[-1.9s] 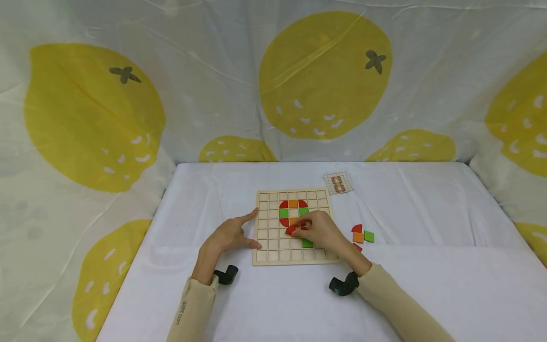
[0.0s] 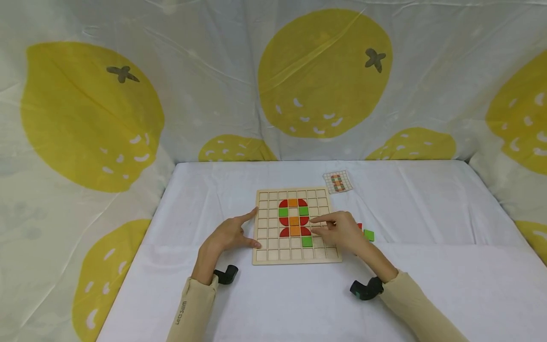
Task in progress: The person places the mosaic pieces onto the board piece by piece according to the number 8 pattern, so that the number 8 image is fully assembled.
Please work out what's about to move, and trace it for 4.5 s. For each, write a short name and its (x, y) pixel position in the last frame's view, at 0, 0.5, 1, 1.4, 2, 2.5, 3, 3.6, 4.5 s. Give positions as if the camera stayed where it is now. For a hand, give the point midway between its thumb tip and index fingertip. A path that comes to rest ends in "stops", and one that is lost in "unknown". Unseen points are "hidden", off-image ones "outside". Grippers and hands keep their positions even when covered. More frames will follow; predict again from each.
right hand: (303, 228) (347, 225) (355, 228) (354, 228) (352, 229) (352, 230) (358, 233) (363, 239) (365, 235)

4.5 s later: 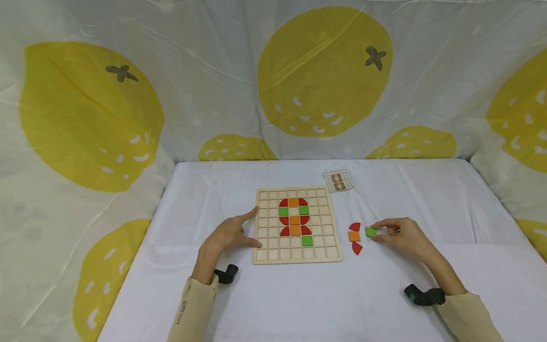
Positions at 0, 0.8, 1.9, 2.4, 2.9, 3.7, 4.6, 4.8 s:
green square tile: (371, 231) (335, 232) (288, 242) stops
right hand: (366, 234) (327, 236) (279, 244) (281, 244) (279, 244) (300, 237) (353, 228) (352, 228)

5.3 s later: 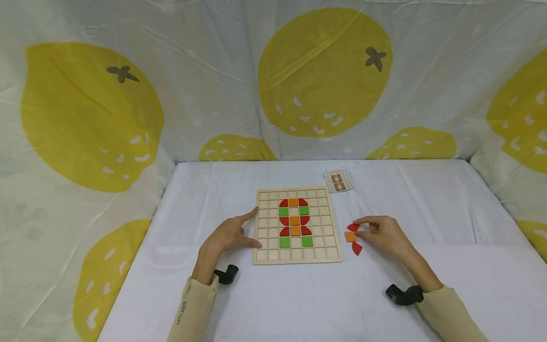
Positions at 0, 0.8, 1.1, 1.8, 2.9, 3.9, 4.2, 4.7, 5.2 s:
red quarter-circle tile: (353, 227) (356, 229) (359, 230) (360, 236) (340, 239) (312, 252) stops
right hand: (348, 230) (347, 232) (350, 233) (353, 239) (332, 243) (303, 254) (300, 255) (298, 255) (328, 242)

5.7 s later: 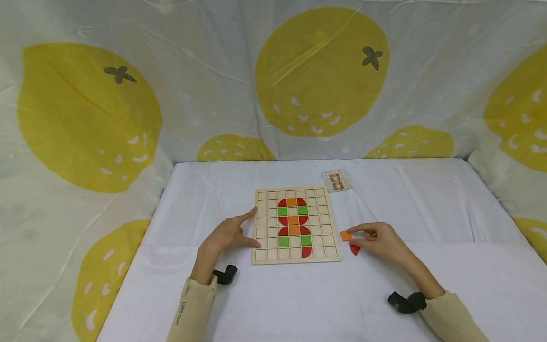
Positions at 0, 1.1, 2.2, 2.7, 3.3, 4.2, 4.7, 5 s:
orange square tile: (346, 236) (344, 233) (298, 251) stops
right hand: (341, 239) (338, 236) (291, 255) (291, 253) (290, 255) (287, 255) (325, 244) (345, 249)

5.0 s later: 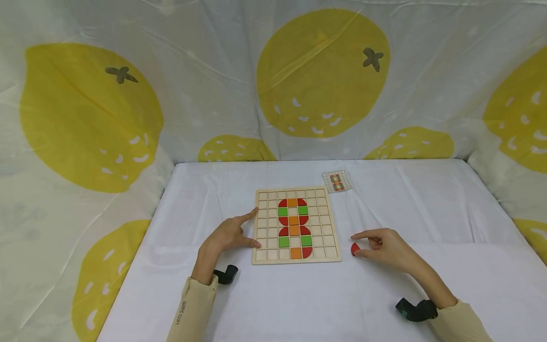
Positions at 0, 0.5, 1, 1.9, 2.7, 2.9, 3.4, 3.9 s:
red quarter-circle tile: (355, 249) (351, 247) (349, 243) (345, 240) (343, 237) (343, 237) (343, 231) (312, 243)
right hand: (345, 249) (345, 249) (344, 245) (339, 244) (339, 240) (338, 240) (337, 235) (305, 246)

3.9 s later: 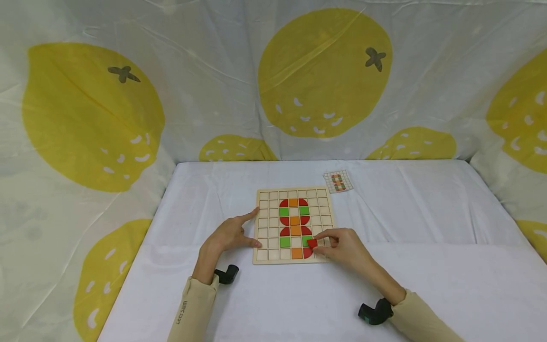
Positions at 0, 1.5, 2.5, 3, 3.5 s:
red quarter-circle tile: (313, 243) (285, 254) stops
right hand: (306, 246) (278, 257) stops

